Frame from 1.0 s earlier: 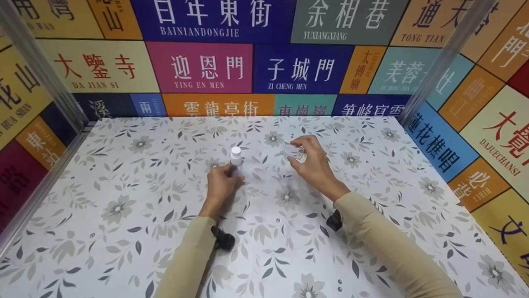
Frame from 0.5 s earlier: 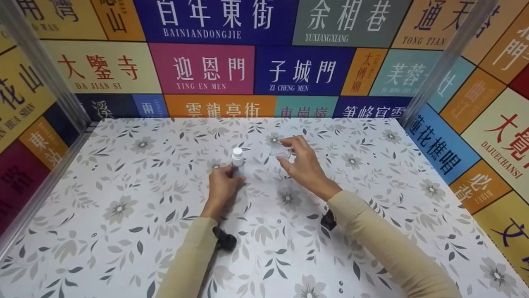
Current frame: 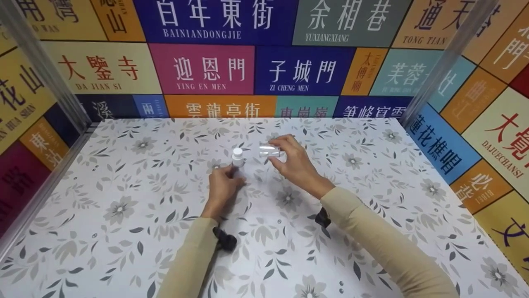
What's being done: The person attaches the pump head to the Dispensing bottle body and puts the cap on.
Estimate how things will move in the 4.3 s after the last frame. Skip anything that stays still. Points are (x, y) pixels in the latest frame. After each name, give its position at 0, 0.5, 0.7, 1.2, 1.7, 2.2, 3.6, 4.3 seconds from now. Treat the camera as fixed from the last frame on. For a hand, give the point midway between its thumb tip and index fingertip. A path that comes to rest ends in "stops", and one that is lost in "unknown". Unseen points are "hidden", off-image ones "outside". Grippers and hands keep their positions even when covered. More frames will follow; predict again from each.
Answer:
clear plastic cap: (269, 150) (261, 151) (257, 150) (251, 148) (244, 145) (239, 148) (237, 158) (236, 158)
right hand: (274, 146) (268, 148) (266, 145) (260, 142) (251, 139) (244, 139) (242, 150) (242, 151)

